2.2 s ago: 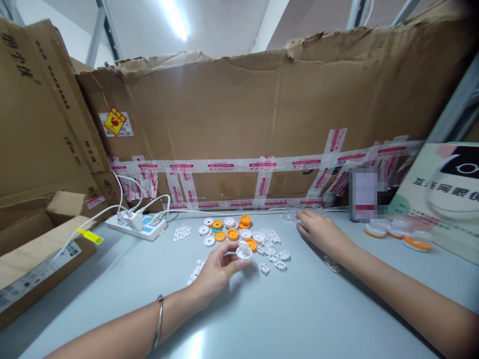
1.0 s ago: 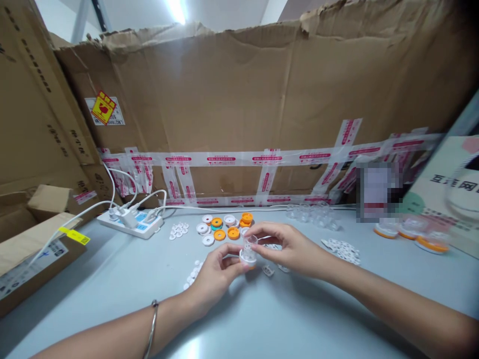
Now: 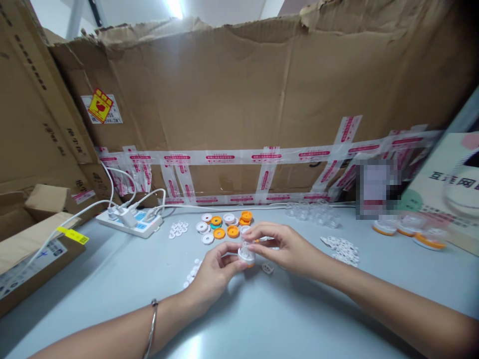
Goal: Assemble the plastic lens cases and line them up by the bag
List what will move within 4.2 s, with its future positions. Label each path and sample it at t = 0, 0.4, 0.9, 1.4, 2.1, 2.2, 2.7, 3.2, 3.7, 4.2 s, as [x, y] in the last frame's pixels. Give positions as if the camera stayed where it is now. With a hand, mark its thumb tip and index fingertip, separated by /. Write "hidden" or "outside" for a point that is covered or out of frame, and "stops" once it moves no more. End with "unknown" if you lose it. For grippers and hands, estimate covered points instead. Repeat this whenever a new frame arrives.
right hand: [249, 247]/[245, 247] [246, 249]/[245, 245] [246, 250]/[250, 246] [245, 243]/[247, 242] [241, 249]/[244, 238] [243, 248]/[242, 238] [250, 249]/[237, 240] [242, 253]/[248, 243] [245, 240]/[244, 227] [244, 243]/[245, 221]

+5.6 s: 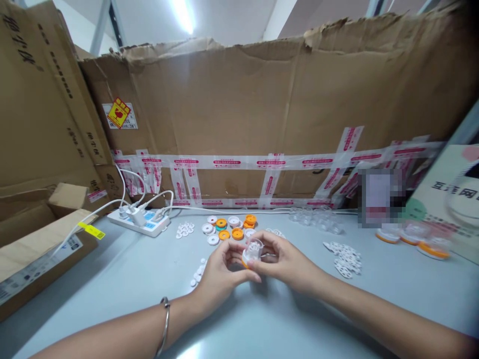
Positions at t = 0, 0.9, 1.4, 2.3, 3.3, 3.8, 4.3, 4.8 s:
white and orange lens case body: [251, 257] [406, 241] [406, 243] [407, 248] stops
clear plastic cup: [254, 248] [410, 232] [410, 234] stops
white round gear housing: [213, 239] [213, 239] [213, 239] [215, 241] [214, 238] [240, 246] [259, 277] [256, 276]
left hand: [262, 278]/[245, 252] [261, 276]/[258, 266] [245, 257]/[247, 255] [210, 239]/[212, 242] [215, 241]/[218, 243] [230, 251]/[233, 260] [249, 276]/[255, 283] [177, 246]/[181, 251]
right hand: [246, 262]/[248, 247] [395, 243]/[408, 232] unknown

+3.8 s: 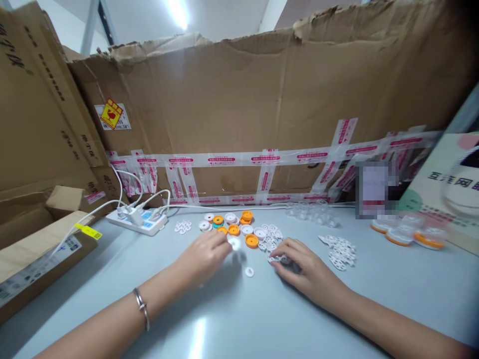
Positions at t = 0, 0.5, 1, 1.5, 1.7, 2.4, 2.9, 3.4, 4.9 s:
white round gear housing: [234, 242] [252, 272] [250, 271] [250, 271] [250, 271] [240, 266] [241, 264] stops
left hand: [224, 248]/[227, 256] [242, 271]/[249, 278] [173, 244]/[177, 249] [171, 253]/[175, 258] [173, 251]/[177, 255] [234, 259]/[233, 260] [235, 261]/[237, 267] [236, 264]/[240, 266] [241, 262]/[244, 262]
right hand: [276, 260]/[270, 262] [274, 262]/[269, 264] [274, 264]/[269, 267] [274, 267]/[268, 267] [270, 270]/[263, 269] [242, 272]/[237, 263] [244, 271]/[240, 262] [249, 266]/[244, 261] [247, 265]/[240, 261]

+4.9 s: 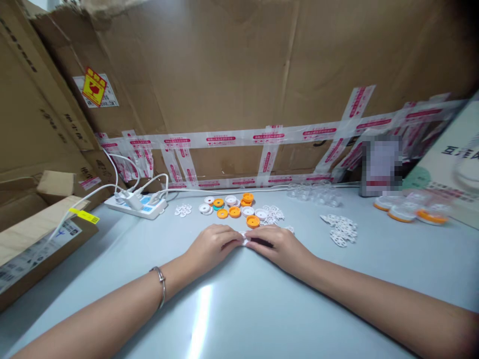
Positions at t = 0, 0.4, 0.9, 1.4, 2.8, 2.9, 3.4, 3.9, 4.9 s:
left hand: [242, 241]/[244, 242] [241, 241]/[245, 242] [239, 244]/[245, 244] [222, 221]/[227, 223] [234, 240]/[241, 245] [233, 238]/[240, 242] [209, 240]/[214, 241] [242, 235]/[241, 231] [246, 249]/[249, 237]

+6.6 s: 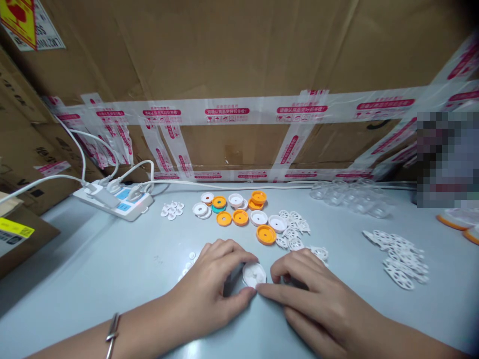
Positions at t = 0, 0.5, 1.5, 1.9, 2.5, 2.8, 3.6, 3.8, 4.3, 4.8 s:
white round gear housing: [254, 275] [254, 275] [254, 276] [254, 275] [256, 279] [262, 281] [262, 279] [261, 289] [263, 290] [266, 275]
orange round lid: [266, 234] [266, 234] [266, 234] [266, 234] [266, 234] [266, 234] [266, 234] [266, 234] [265, 234] [245, 246]
left hand: [251, 288]/[263, 267] [251, 289]/[263, 268] [252, 289]/[263, 267] [253, 288]/[262, 269] [251, 287]/[265, 270] [250, 287]/[273, 261] [252, 289]/[260, 266] [240, 250]/[244, 243] [266, 241]/[268, 245] [248, 259]/[245, 228]
right hand: [287, 295]/[264, 299] [288, 286]/[265, 291] [286, 281]/[258, 280] [282, 288]/[254, 282] [285, 274]/[267, 273] [272, 263]/[262, 258] [270, 306]/[257, 260] [264, 314]/[253, 269] [266, 326]/[258, 270] [267, 296]/[259, 253]

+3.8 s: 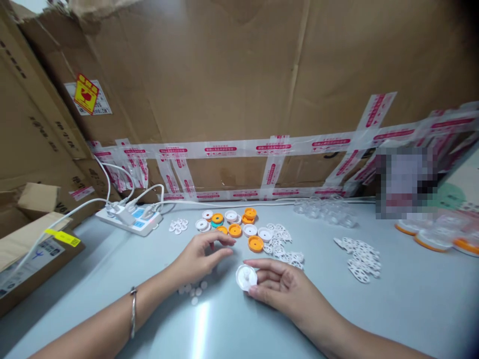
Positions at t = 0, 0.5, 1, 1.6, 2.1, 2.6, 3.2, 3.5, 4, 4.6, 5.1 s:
white round gear housing: [246, 277] [247, 276] [251, 267] [254, 268] [255, 272] [255, 270] [255, 258] [251, 275] [250, 281] stops
orange round lid: [256, 243] [255, 243] [238, 251] [244, 265] [245, 268] [245, 269] [225, 271] [228, 276] hidden hidden [225, 264]
left hand: [233, 251]/[236, 247] [254, 247]/[255, 250] [236, 253]/[236, 235] [248, 279]/[245, 257] [248, 285]/[247, 264] [247, 279]/[247, 262] [237, 279]/[241, 264] [243, 275]/[250, 277] [241, 282]/[244, 287] [240, 288]/[254, 290] [241, 288]/[251, 290]
right hand: [246, 290]/[242, 266] [247, 296]/[245, 265] [249, 278]/[247, 254] [250, 281]/[250, 262] [251, 286]/[246, 264] [250, 284]/[251, 269] [255, 266]/[251, 248] [250, 283]/[244, 263] [248, 288]/[242, 272] [249, 288]/[240, 272] [251, 284]/[242, 269]

